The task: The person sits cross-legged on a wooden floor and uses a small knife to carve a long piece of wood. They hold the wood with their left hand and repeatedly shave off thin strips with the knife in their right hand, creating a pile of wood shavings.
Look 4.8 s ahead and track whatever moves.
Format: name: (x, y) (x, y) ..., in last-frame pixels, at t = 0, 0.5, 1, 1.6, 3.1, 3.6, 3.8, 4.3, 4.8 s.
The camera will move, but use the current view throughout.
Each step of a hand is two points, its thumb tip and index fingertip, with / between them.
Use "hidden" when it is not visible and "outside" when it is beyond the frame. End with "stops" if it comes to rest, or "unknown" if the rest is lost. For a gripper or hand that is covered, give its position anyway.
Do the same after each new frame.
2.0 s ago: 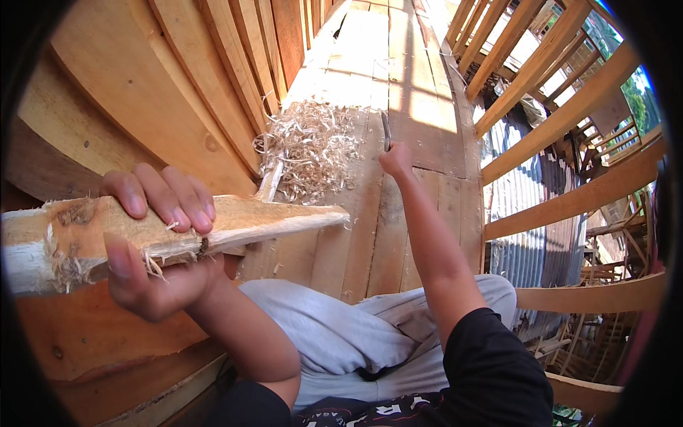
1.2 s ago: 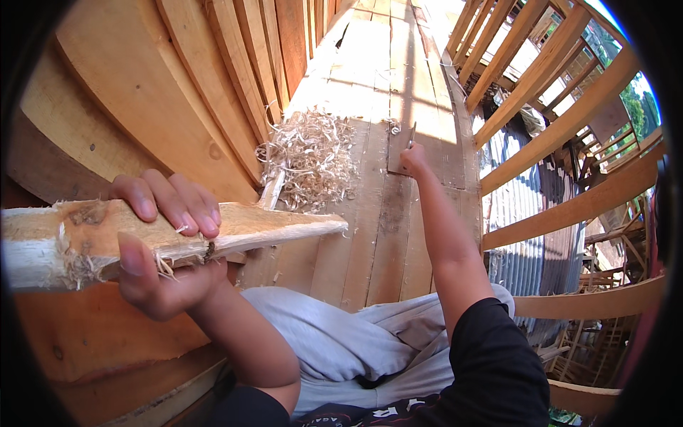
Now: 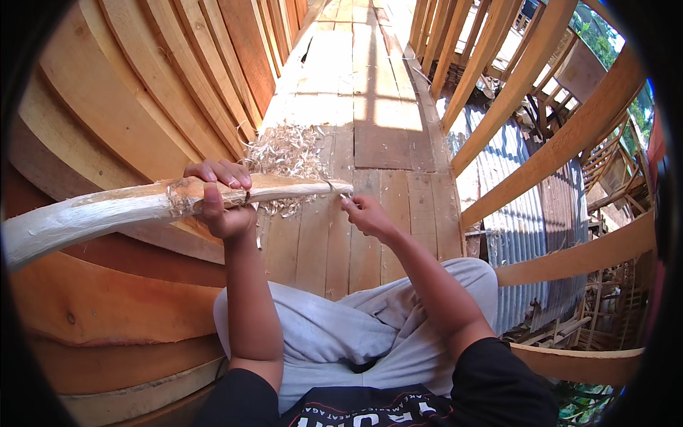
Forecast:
small knife: (340, 193) (325, 193) (329, 184) (310, 193) (311, 194) (342, 183) (312, 191) (345, 185) (319, 190)
left hand: (209, 192)/(212, 178) (195, 200)/(206, 179) (216, 196)/(220, 180) (189, 191)/(197, 179) (189, 184)/(200, 170) (187, 186)/(202, 173) (182, 188)/(199, 177) (186, 186)/(203, 174) (187, 190)/(200, 174)
right hand: (345, 203)/(347, 214) (335, 200)/(340, 212) (340, 198)/(342, 210) (317, 201)/(325, 214) (329, 194)/(334, 209) (343, 193)/(347, 208) (331, 195)/(336, 210) (346, 196)/(349, 208) (334, 197)/(340, 212)

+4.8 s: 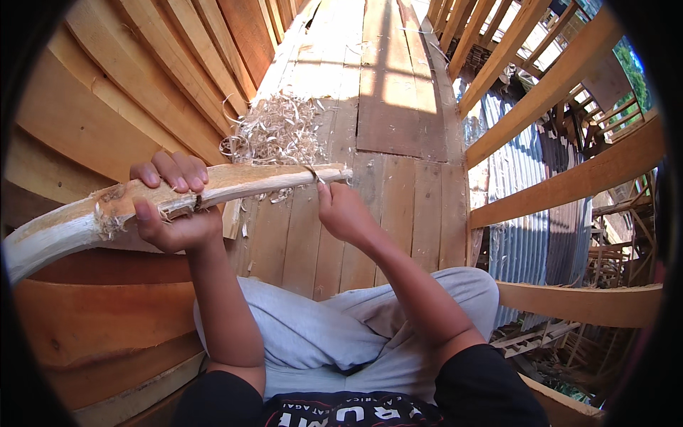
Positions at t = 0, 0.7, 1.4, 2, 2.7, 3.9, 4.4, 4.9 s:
long tapered piece of wood: (181, 196) (186, 151) (202, 177) (202, 187) (198, 185) (157, 193) (143, 188) (140, 178)
small knife: (315, 175) (342, 169) (347, 183) (334, 183) (335, 183) (394, 189) (387, 180) (414, 210)
curled wood shaving: hidden hidden hidden hidden hidden (357, 182) (357, 182) (369, 172)
left hand: (136, 206)/(157, 177) (250, 136)/(226, 126) (250, 152)/(224, 150) (249, 157)/(222, 156) (246, 157)/(220, 155) (187, 162)/(161, 164) (184, 164)/(162, 162) (192, 157)/(166, 156)
right hand: (332, 185)/(338, 201) (349, 178)/(353, 200) (345, 186)/(348, 206) (345, 196)/(353, 214) (348, 192)/(355, 215) (408, 194)/(411, 189) (376, 191)/(384, 180) (374, 184)/(377, 184)

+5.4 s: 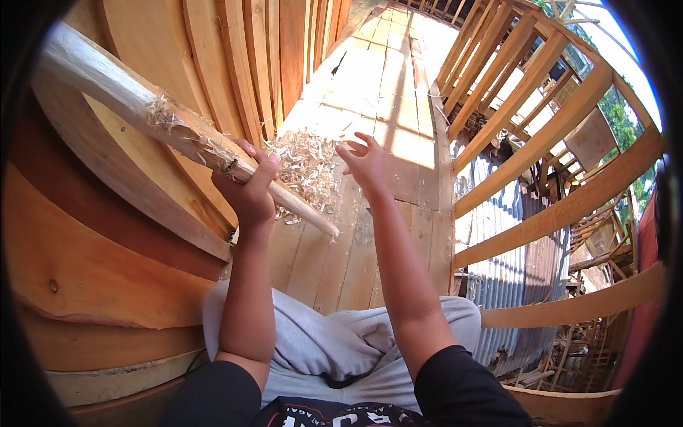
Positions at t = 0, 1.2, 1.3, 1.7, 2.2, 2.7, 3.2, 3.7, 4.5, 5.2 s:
long tapered piece of wood: (211, 149) (217, 147) (216, 148) (210, 147) (213, 144) (232, 160) (275, 163) (267, 169) (266, 171) (260, 171)
small knife: hidden (386, 224) (357, 220) (347, 234) (360, 225) (378, 220) (353, 222) (330, 210) (334, 213) (328, 196)
left hand: (272, 159)/(251, 150) (275, 161)/(254, 149) (275, 159)/(253, 148) (271, 158)/(249, 149) (275, 157)/(252, 148) (294, 182)/(276, 162) (320, 186)/(313, 150) (290, 179)/(293, 141) (287, 158)/(280, 157) (273, 156)/(276, 162)
right hand: (353, 149)/(366, 143) (376, 231)/(381, 232) (365, 229)/(368, 228) (351, 238)/(354, 228) (354, 231)/(355, 223) (373, 232)/(377, 228) (345, 226)/(344, 236) (336, 217)/(337, 233) (337, 225)/(336, 241) (330, 214)/(331, 233)

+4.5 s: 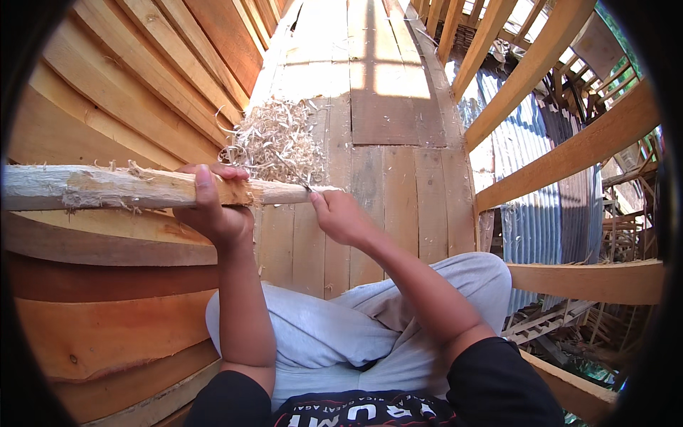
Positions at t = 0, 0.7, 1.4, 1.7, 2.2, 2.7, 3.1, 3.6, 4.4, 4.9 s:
long tapered piece of wood: (187, 190) (185, 189) (195, 184) (191, 190) (193, 182) (196, 188) (199, 197) (202, 191) (193, 199) (198, 196)
small knife: (308, 189) (290, 175) (311, 173) (287, 181) (328, 176) (313, 178) (300, 187) (336, 185) (304, 190) (333, 184)
left hand: (200, 168)/(201, 165) (189, 170)/(204, 170) (218, 161)/(225, 161) (204, 164)/(214, 167) (203, 159)/(212, 161) (220, 174)/(219, 168) (215, 194)/(218, 177) (204, 196)/(215, 177) (199, 203)/(210, 184) (211, 202)/(218, 181)
right hand: (319, 199)/(327, 214) (304, 191)/(315, 210) (320, 186)/(327, 201) (303, 190)/(314, 205) (330, 188)/(336, 203) (327, 187)/(337, 204) (314, 191)/(327, 209) (333, 191)/(340, 207) (318, 196)/(328, 210) (335, 193)/(344, 206)

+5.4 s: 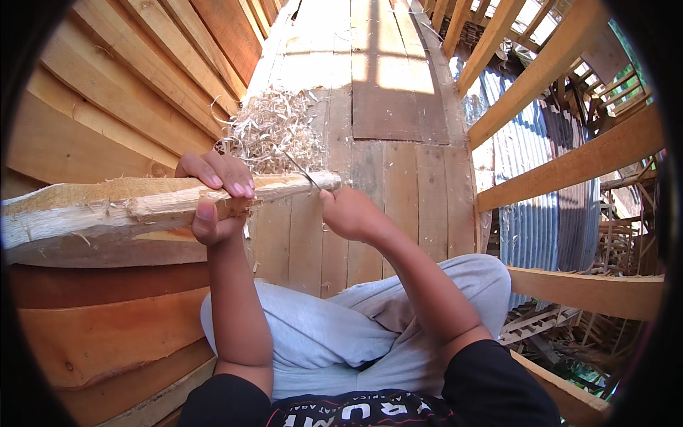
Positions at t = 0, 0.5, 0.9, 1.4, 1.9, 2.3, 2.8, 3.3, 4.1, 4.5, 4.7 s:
long tapered piece of wood: (190, 199) (180, 193) (192, 183) (182, 184) (186, 185) (188, 184) (187, 187) (186, 191) (196, 190) (194, 196) (206, 187)
small knife: (311, 179) (311, 179) (328, 174) (313, 170) (300, 168) (323, 175) (316, 178) (309, 177) (338, 178) (334, 180) (347, 176)
left hand: (207, 203)/(213, 178) (183, 186)/(198, 172) (179, 169)/(194, 166) (181, 167)/(194, 165) (175, 169)/(188, 167) (177, 173)/(190, 167) (180, 179)/(195, 167) (182, 185)/(197, 170) (207, 194)/(214, 170) (218, 197)/(222, 172) (219, 195)/(225, 170)
right hand: (329, 192)/(339, 205) (319, 189)/(325, 204) (327, 180)/(331, 197) (322, 182)/(329, 199) (315, 182)/(325, 202) (324, 183)/(329, 199) (326, 185)/(330, 202) (322, 189)/(329, 207) (336, 192)/(342, 203) (344, 192)/(350, 205) (347, 194)/(353, 203)

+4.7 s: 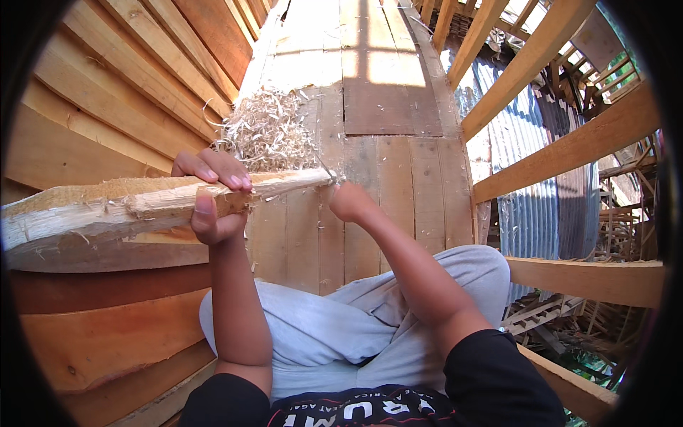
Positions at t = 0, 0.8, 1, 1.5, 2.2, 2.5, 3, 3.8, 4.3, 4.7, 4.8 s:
long tapered piece of wood: (187, 199) (173, 204) (173, 202) (165, 193) (169, 195) (171, 195) (172, 192) (161, 205) (158, 211) stops
small knife: (331, 176) (316, 180) (287, 170) (301, 181) (288, 182) (292, 176) (321, 175) (350, 147) (334, 163) (339, 159) (339, 159)
left hand: (198, 205)/(204, 181) (181, 207)/(190, 181) (178, 212)/(185, 178) (169, 193)/(176, 167) (156, 185)/(166, 173) (160, 178)/(172, 174) (158, 175)/(171, 172) (142, 210)/(154, 185) (134, 223)/(144, 196) (143, 228)/(149, 197) (143, 229)/(149, 197)
right hand: (331, 195)/(339, 203) (319, 184)/(329, 202) (299, 186)/(308, 202) (310, 191)/(320, 204) (301, 190)/(312, 204) (302, 188)/(312, 203) (318, 184)/(324, 199) (356, 158)/(360, 173) (345, 166)/(342, 183) (330, 157)/(343, 183) (331, 157)/(344, 182)

